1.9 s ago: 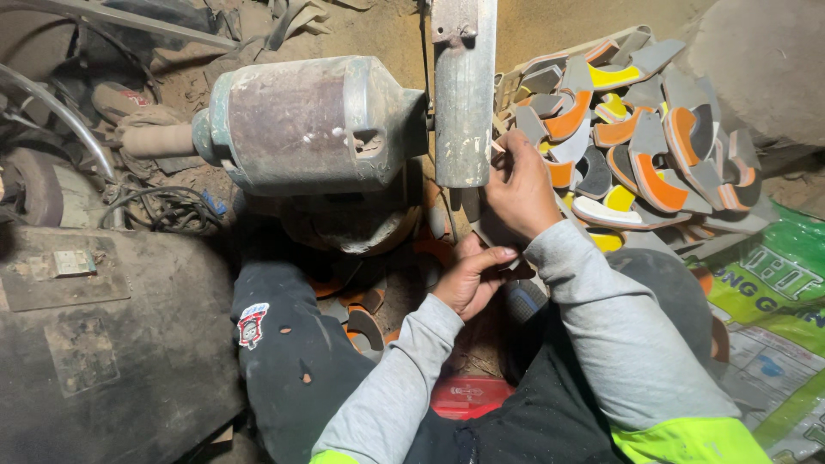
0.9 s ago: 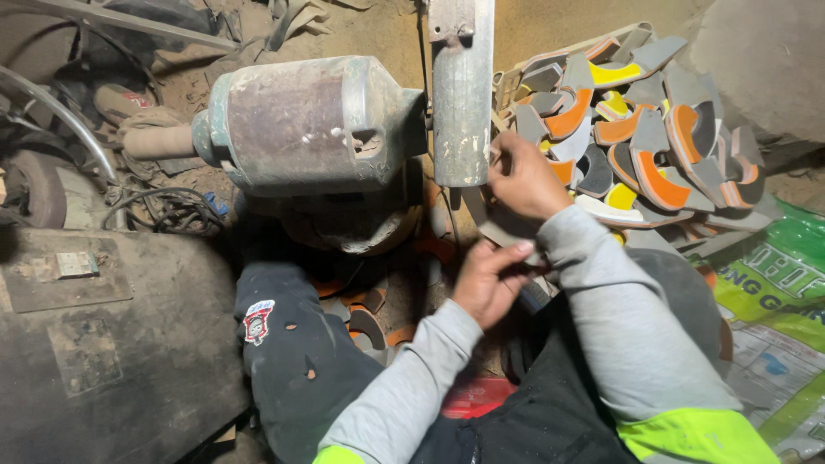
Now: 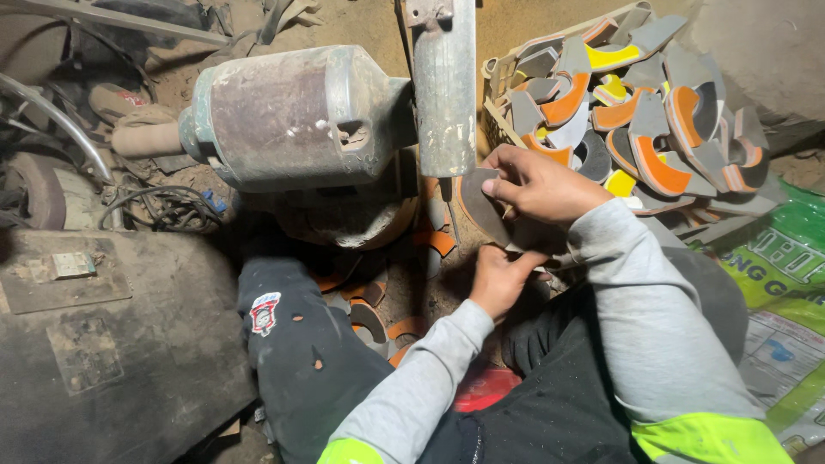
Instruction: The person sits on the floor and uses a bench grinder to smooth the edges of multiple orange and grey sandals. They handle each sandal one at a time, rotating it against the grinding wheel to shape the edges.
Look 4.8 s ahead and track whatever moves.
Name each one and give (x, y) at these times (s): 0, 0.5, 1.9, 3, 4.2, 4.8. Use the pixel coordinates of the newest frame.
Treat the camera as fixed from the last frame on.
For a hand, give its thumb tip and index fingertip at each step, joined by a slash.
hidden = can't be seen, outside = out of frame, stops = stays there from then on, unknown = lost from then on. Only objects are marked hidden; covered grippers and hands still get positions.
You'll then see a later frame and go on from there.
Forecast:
curved grey and orange sandal piece: (487, 213) (482, 197) (488, 203) (485, 201) (483, 199) (479, 198)
left hand: (541, 254)/(544, 248) (548, 233)/(556, 223) (539, 226)/(555, 236) (563, 231)/(570, 210) (564, 242)/(575, 217) (556, 241)/(559, 225)
right hand: (485, 185)/(486, 178) (479, 167)/(470, 135) (470, 156)/(472, 137) (484, 194)/(490, 171) (488, 194)/(484, 163) (479, 189)/(490, 174)

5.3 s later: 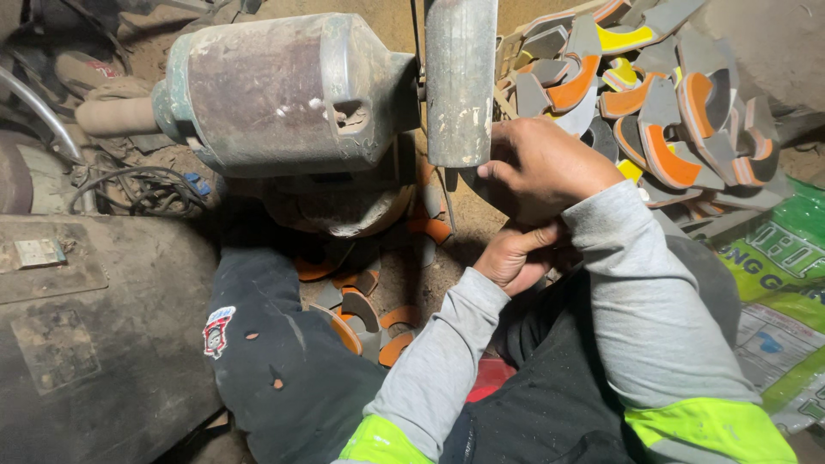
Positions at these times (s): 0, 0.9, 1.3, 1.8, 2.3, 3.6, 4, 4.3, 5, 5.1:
curved grey and orange sandal piece: (487, 189) (487, 201) (477, 193) (475, 187) (477, 182) (491, 201) (492, 190) (493, 199) (489, 175) (487, 172)
left hand: (553, 228)/(570, 206) (498, 225)/(507, 218) (483, 212)/(493, 192) (480, 201)/(491, 184) (482, 198)/(495, 185) (494, 253)/(495, 237) (516, 241)/(518, 232) (512, 232)/(508, 231) (563, 178)/(576, 162) (568, 165)/(591, 152)
right hand: (484, 170)/(490, 153) (489, 137)/(490, 127) (481, 120)/(493, 123) (481, 105)/(490, 102) (475, 100)/(488, 98) (499, 174)/(502, 161) (492, 178)/(495, 147) (503, 208)/(493, 174) (498, 179)/(503, 151) (498, 180)/(503, 150)

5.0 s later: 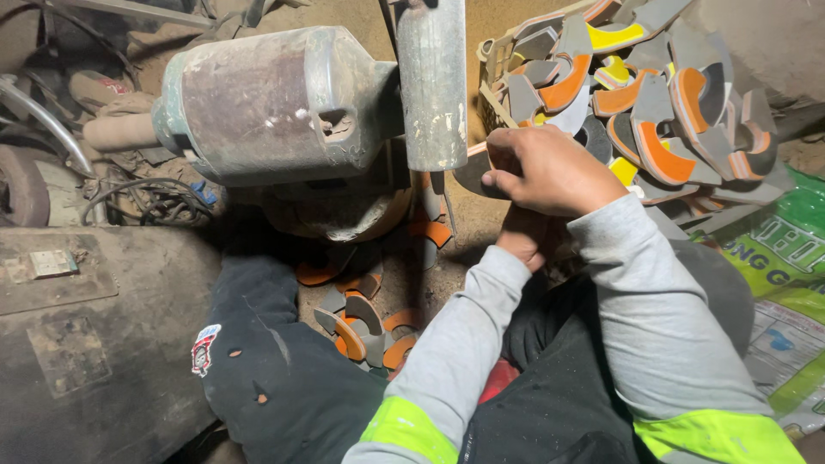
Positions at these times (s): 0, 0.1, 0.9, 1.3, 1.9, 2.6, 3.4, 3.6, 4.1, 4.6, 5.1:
curved grey and orange sandal piece: (480, 177) (477, 174) (479, 167) (476, 179) (466, 181) (483, 206) (492, 184) (486, 193) (491, 201) (483, 176) (475, 173)
left hand: (554, 178)/(567, 161) (557, 165)/(581, 151) (583, 174)/(580, 140) (541, 201)/(546, 184) (475, 191)/(476, 171) (555, 239)/(559, 235) (502, 234)/(487, 205) (499, 237)/(476, 205) (511, 225)/(499, 194) (566, 178)/(551, 141) (567, 165)/(549, 128)
right hand: (485, 181)/(490, 154) (486, 181)/(490, 152) (499, 171)/(492, 150) (475, 160)/(489, 147) (444, 127)/(466, 124) (482, 192)/(494, 189) (507, 171)/(497, 145) (497, 199)/(484, 152) (498, 224)/(476, 175) (497, 197)/(474, 144) (487, 189)/(476, 142)

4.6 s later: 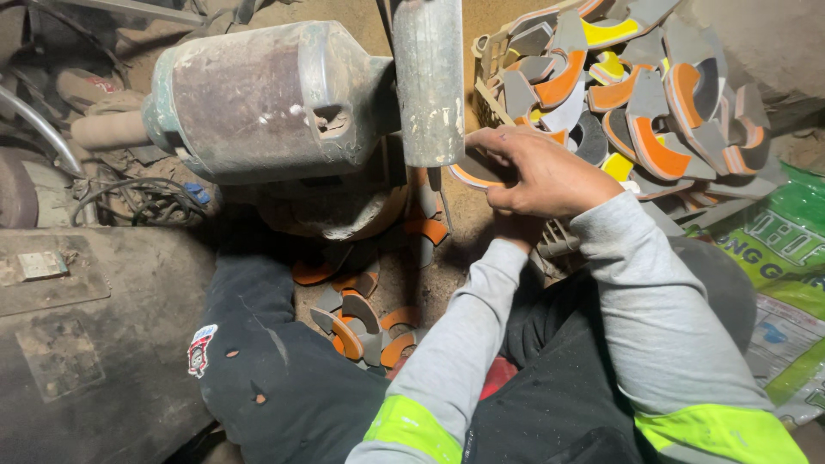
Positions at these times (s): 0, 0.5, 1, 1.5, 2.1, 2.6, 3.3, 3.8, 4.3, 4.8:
curved grey and orange sandal piece: (480, 173) (472, 169) (473, 187) (467, 185) (462, 180) (489, 206) (467, 192) (455, 179) (451, 180) (447, 181)
left hand: (562, 174)/(547, 137) (564, 161)/(546, 123) (524, 219)/(529, 199) (478, 198)/(484, 211) (470, 186)/(478, 178) (521, 250)/(515, 243) (458, 237)/(446, 230) (446, 220)/(436, 209) (442, 216)/(436, 207) (437, 217)/(431, 207)
right hand: (495, 193)/(470, 140) (484, 185)/(473, 138) (472, 161)/(473, 124) (472, 138)/(481, 112) (469, 124)/(484, 97) (494, 175)/(489, 161) (485, 171)/(476, 136) (466, 165)/(479, 113) (464, 159)/(477, 108) (461, 158)/(473, 112)

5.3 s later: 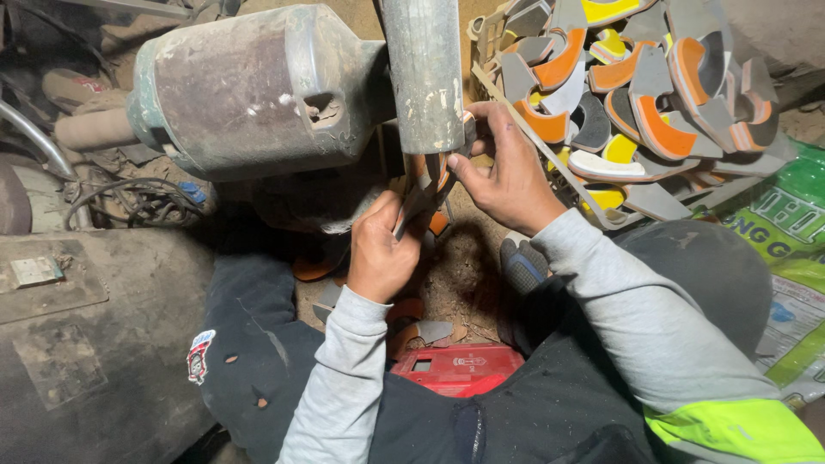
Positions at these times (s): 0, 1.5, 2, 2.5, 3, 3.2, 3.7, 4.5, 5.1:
curved grey and orange sandal piece: (433, 180) (443, 172) (427, 188) (421, 194) (422, 206) (437, 193) (444, 173) (422, 197) (441, 194)
left hand: (408, 221)/(403, 222) (434, 211)/(432, 191) (396, 220)/(400, 214) (399, 223)/(398, 218) (397, 233)/(395, 229) (406, 233)/(409, 220) (433, 214)/(432, 193) (396, 223)/(398, 210) (421, 254)/(417, 217)
right hand: (451, 160)/(467, 114) (464, 149)/(472, 93) (448, 171)/(468, 125) (445, 186)/(465, 148) (449, 195)/(469, 164) (457, 177)/(472, 141) (463, 148)/(474, 94) (443, 180)/(466, 141) (471, 187)/(469, 148)

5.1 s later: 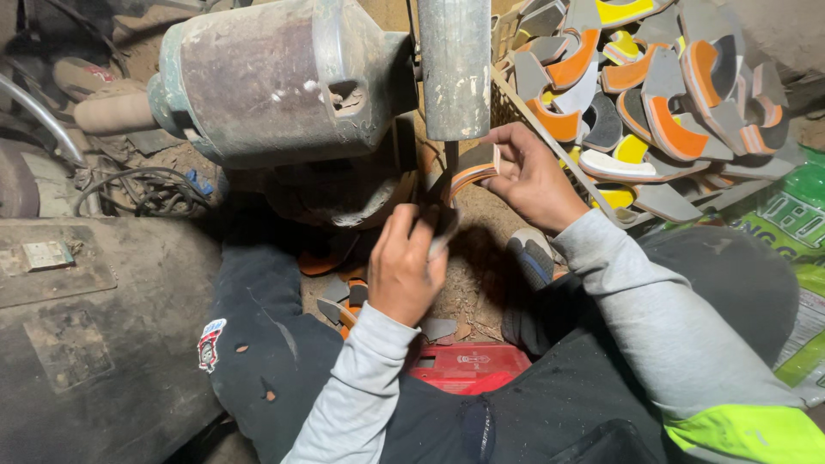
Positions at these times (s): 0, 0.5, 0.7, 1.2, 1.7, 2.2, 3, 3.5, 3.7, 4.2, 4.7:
curved grey and orange sandal piece: (456, 187) (457, 196) (454, 189) (454, 177) (427, 203) (445, 186) (417, 204) (450, 194) (445, 184) (419, 215) (464, 182)
left hand: (436, 245)/(435, 207) (430, 231)/(430, 216) (419, 205)/(422, 193) (417, 185)/(419, 174) (394, 202)/(391, 197) (413, 206)/(411, 187) (383, 202)/(385, 190) (408, 195)/(415, 186) (400, 181)/(406, 176) (376, 200)/(381, 197) (423, 200)/(432, 188)
right hand: (485, 181)/(485, 142) (494, 162)/(500, 136) (494, 147)/(503, 133) (491, 134)/(496, 120) (467, 182)/(466, 168) (490, 161)/(488, 142) (463, 185)/(460, 171) (494, 151)/(492, 155) (489, 139)/(489, 146) (466, 192)/(468, 199) (492, 128)/(495, 143)

